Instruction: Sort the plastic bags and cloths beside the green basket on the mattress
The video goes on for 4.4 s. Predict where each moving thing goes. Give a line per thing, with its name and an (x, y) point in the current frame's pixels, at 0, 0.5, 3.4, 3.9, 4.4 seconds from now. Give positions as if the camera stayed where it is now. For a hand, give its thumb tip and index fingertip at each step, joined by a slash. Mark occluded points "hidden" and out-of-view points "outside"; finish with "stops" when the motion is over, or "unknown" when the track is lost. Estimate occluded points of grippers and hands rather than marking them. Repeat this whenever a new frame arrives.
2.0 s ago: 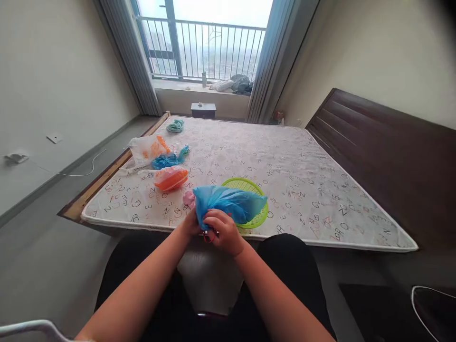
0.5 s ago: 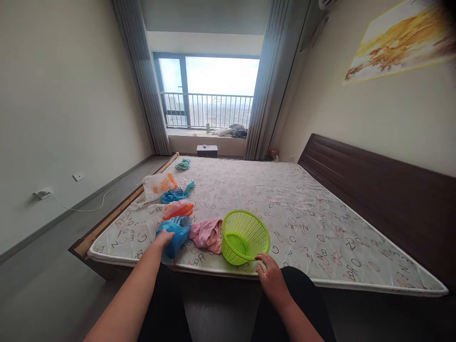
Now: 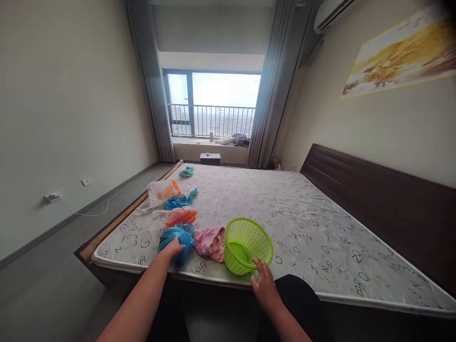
green plastic basket: (247, 246) (247, 247) (243, 238) (239, 236) (236, 234)
left hand: (186, 246)/(183, 238) (194, 261)/(193, 252) (198, 266)/(200, 257) (201, 263)/(200, 259) (211, 230)/(213, 231)
right hand: (255, 276)/(252, 260) (257, 284)/(254, 263) (257, 251)/(259, 249) unknown

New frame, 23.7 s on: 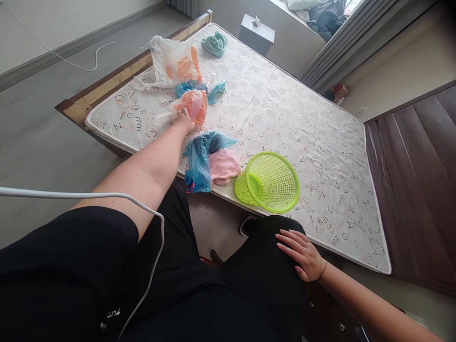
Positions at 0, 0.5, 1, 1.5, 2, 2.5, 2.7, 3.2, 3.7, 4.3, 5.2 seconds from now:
green plastic basket: (269, 181) (269, 181) (269, 181) (269, 181) (268, 181) (282, 178) stops
small white and orange plastic bag: (192, 108) (191, 111) (193, 114) (191, 107) (230, 152) (235, 155) (240, 158) (246, 160) stops
left hand: (197, 126)/(188, 115) (178, 124)/(176, 116) (174, 117)/(173, 116) (199, 96)/(195, 102) (230, 162)/(226, 165) (235, 175)/(232, 177) (235, 183)/(233, 186) (238, 191)/(239, 195) (236, 193)/(235, 196) (237, 182)/(233, 185) (237, 180)/(241, 172)
right hand: (293, 270)/(277, 246) (293, 270)/(276, 245) (292, 269)/(276, 244) (283, 244)/(274, 231) (274, 196)/(277, 194) (287, 196)/(290, 194) (269, 196)/(261, 194) (241, 179)/(241, 179) (233, 184)/(236, 180) (234, 184)/(235, 181) (239, 181)/(242, 177)

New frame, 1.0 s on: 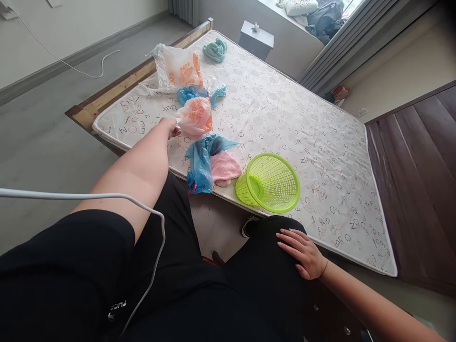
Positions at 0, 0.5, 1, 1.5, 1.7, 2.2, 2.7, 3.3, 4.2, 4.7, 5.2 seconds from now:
green plastic basket: (269, 182) (269, 182) (269, 182) (282, 179) stops
small white and orange plastic bag: (195, 117) (193, 111) (231, 154) (235, 156) (240, 159) (247, 161) (246, 162) (247, 162) (249, 160) (245, 167) (240, 175)
left hand: (176, 120)/(176, 119) (201, 100)/(197, 105) (231, 163)/(227, 166) (236, 176)/(233, 178) (236, 184)/(234, 186) (239, 191)/(240, 195) (237, 193)/(236, 196) (238, 183)/(234, 186) (238, 181)/(241, 173) (235, 183)/(233, 180) (221, 176)/(221, 172)
right hand: (294, 269)/(277, 244) (284, 244)/(275, 231) (275, 197)/(277, 195) (288, 196)/(290, 195) (270, 196)/(262, 195) (242, 180)/(242, 180) (234, 184)/(237, 181) (235, 185)/(236, 182) (240, 181)/(243, 178) (248, 181)/(248, 185) (250, 184)/(250, 183)

